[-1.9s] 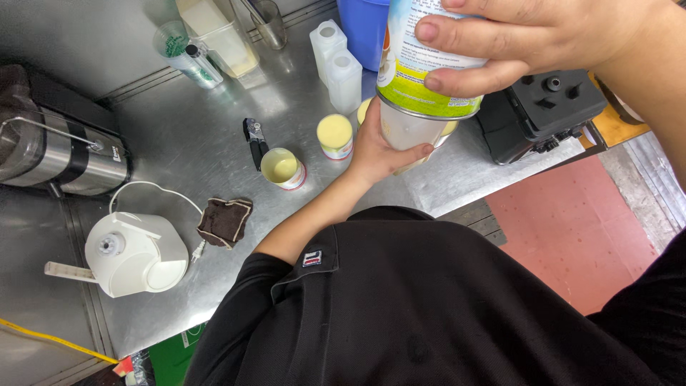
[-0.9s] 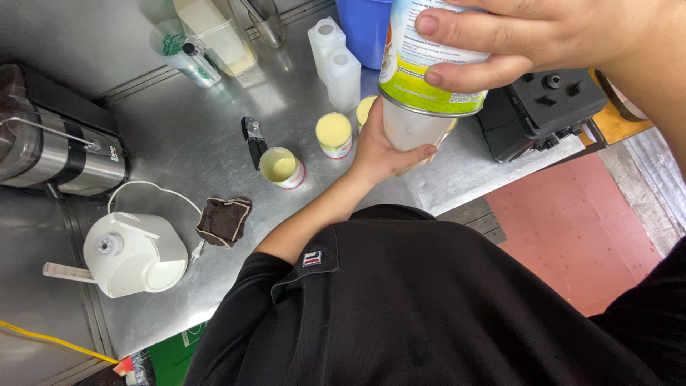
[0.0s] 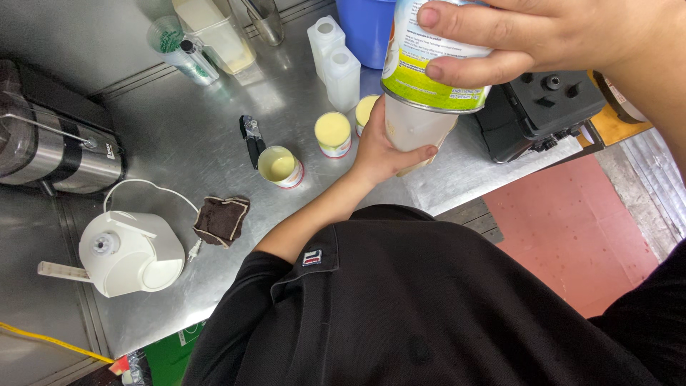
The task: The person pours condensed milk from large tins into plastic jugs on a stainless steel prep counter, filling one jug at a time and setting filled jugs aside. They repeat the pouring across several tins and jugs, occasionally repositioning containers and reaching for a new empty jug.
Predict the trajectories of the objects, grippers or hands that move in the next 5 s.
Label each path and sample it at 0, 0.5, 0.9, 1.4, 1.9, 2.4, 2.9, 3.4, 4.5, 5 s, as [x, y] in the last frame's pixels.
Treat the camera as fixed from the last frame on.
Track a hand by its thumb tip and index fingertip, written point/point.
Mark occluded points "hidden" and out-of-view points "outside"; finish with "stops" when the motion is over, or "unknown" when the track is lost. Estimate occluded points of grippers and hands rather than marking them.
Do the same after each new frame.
right hand: [471, 40]/[442, 54] [476, 13]/[437, 62] [475, 17]/[440, 58] [468, 37]/[431, 64] [469, 32]/[432, 64] [472, 31]/[433, 68] [468, 32]/[431, 66] [469, 33]/[430, 69] [471, 32]/[430, 64] [469, 32]/[432, 70]

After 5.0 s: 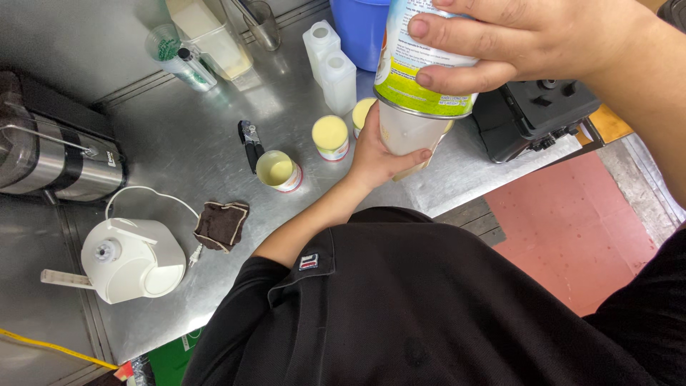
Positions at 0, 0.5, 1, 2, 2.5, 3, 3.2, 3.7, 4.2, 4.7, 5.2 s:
translucent plastic jug: [409, 133] [411, 131] [407, 133] [180, 238] [166, 215] [195, 201] [199, 207] [317, 158] [417, 122] [419, 117] [414, 120]
large condensed milk tin: [432, 47] [434, 47] [441, 68] [271, 101] [278, 127] stops
large condensed milk tin: [330, 138] [330, 138] [330, 138] [330, 138] [330, 138] [328, 126] [327, 124] [401, 93] [486, 64] [494, 48] [498, 43]
left hand: [428, 154]/[396, 95] [428, 157]/[397, 96] [416, 164]/[390, 112] [211, 243]/[161, 235] [193, 223]/[152, 209] [224, 213]/[182, 193] [229, 219]/[186, 200] [328, 187]/[300, 141] [419, 160]/[396, 98] [426, 153]/[402, 92] [420, 156]/[396, 95]
right hand: [465, 34]/[429, 72] [461, 35]/[425, 68] [466, 78]/[422, 52] [231, 113]/[249, 72] [287, 144]/[289, 113] [289, 128]/[328, 90] [293, 127]/[327, 90] [392, 134]/[391, 59] [490, 112]/[475, 30] [502, 99]/[486, 22] [501, 89]/[492, 32]

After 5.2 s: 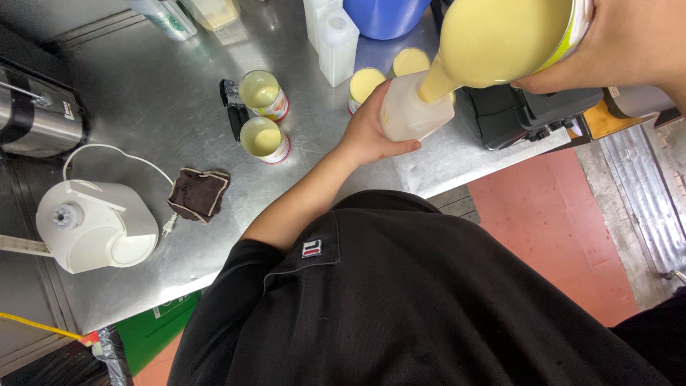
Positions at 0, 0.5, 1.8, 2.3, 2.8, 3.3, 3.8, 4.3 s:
translucent plastic jug: [416, 107] [418, 108] [431, 106] [433, 105] [437, 103] [439, 102] [442, 111] [439, 119]
large condensed milk tin: [514, 34] [516, 28] [524, 19] [522, 18] [522, 22] [521, 28] [524, 30] [519, 39]
left hand: [419, 147]/[400, 78] [420, 147]/[403, 79] [435, 144]/[418, 76] [436, 142]/[418, 74] [439, 141]/[425, 73] [443, 141]/[426, 71] [450, 146]/[434, 77] [451, 147]/[438, 80]
right hand: [517, 88]/[518, 24] [531, 80]/[534, 20] [556, 66]/[559, 5] [558, 58]/[579, 8] [550, 53]/outside [537, 7]/outside [549, 19]/[493, 31] [549, 35]/[496, 53]

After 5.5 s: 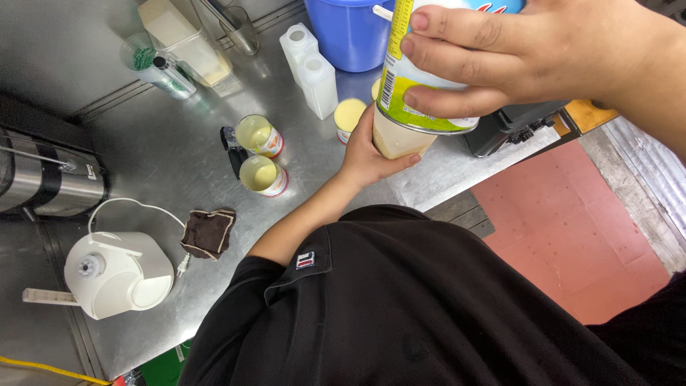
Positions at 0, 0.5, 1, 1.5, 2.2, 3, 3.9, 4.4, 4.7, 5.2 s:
right hand: [459, 67]/[411, 83] [465, 49]/[412, 88] [460, 58]/[415, 80] [449, 81]/[412, 81] [456, 59]/[405, 98] [452, 69]/[408, 95] [452, 71]/[405, 100] [468, 52]/[414, 84] [458, 53]/[409, 95] [453, 61]/[408, 94]

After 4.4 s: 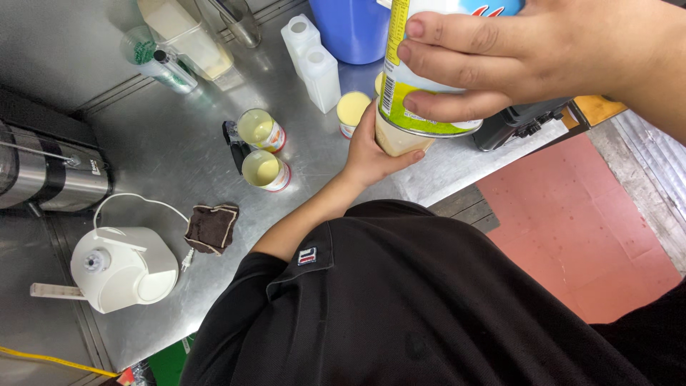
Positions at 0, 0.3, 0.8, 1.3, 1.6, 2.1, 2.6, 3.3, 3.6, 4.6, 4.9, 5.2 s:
translucent plastic jug: [403, 139] [402, 139] [402, 140] [400, 140] [400, 141] [398, 143] [400, 143] [398, 146] [398, 154] [447, 185] [466, 179] [476, 165]
large condensed milk tin: [445, 63] [444, 62] [444, 62] [443, 61] [442, 59] [435, 57] [440, 54] [438, 59] [438, 67] [533, 113] [567, 111] [574, 102]
left hand: [422, 155]/[396, 93] [421, 154]/[393, 93] [421, 155]/[394, 94] [421, 155]/[393, 95] [419, 156]/[392, 96] [416, 155]/[393, 102] [419, 156]/[396, 105] [417, 158]/[394, 107] [415, 162]/[394, 113] [454, 197]/[463, 147] [480, 198]/[481, 146] [488, 187]/[484, 120]
right hand: [470, 43]/[414, 78] [460, 45]/[409, 89] [455, 53]/[408, 88] [450, 80]/[408, 77] [451, 67]/[404, 92] [448, 54]/[401, 96] [455, 47]/[405, 95] [450, 58]/[401, 97] [449, 71]/[399, 108] [542, 127]/[475, 134] [570, 135]/[518, 133] [599, 102]/[536, 114]

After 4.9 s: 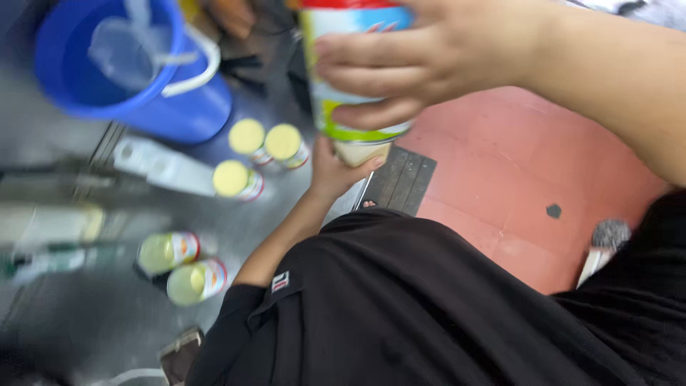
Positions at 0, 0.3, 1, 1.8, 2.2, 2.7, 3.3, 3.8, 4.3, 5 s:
translucent plastic jug: [361, 152] [356, 137] [284, 152] [274, 156] [275, 154] [275, 154] [275, 154] [274, 154] [275, 152] [269, 157]
large condensed milk tin: [359, 64] [362, 52] [242, 81] [213, 91] [216, 89] [216, 87] [219, 88] [218, 87] [222, 84] [206, 94]
left hand: [382, 160]/[353, 118] [377, 149]/[335, 99] [309, 158]/[249, 124] [297, 159]/[237, 129] [299, 158]/[238, 127] [299, 158]/[238, 126] [298, 158]/[237, 125] [298, 157]/[241, 125] [300, 156]/[239, 122] [292, 159]/[235, 130]
right hand: [379, 80]/[338, 106] [381, 40]/[342, 81] [259, 65]/[243, 117] [230, 78]/[211, 125] [234, 77]/[215, 122] [236, 78]/[215, 120] [237, 71]/[213, 119] [237, 68]/[215, 119] [244, 75]/[215, 117] [216, 67]/[199, 126]

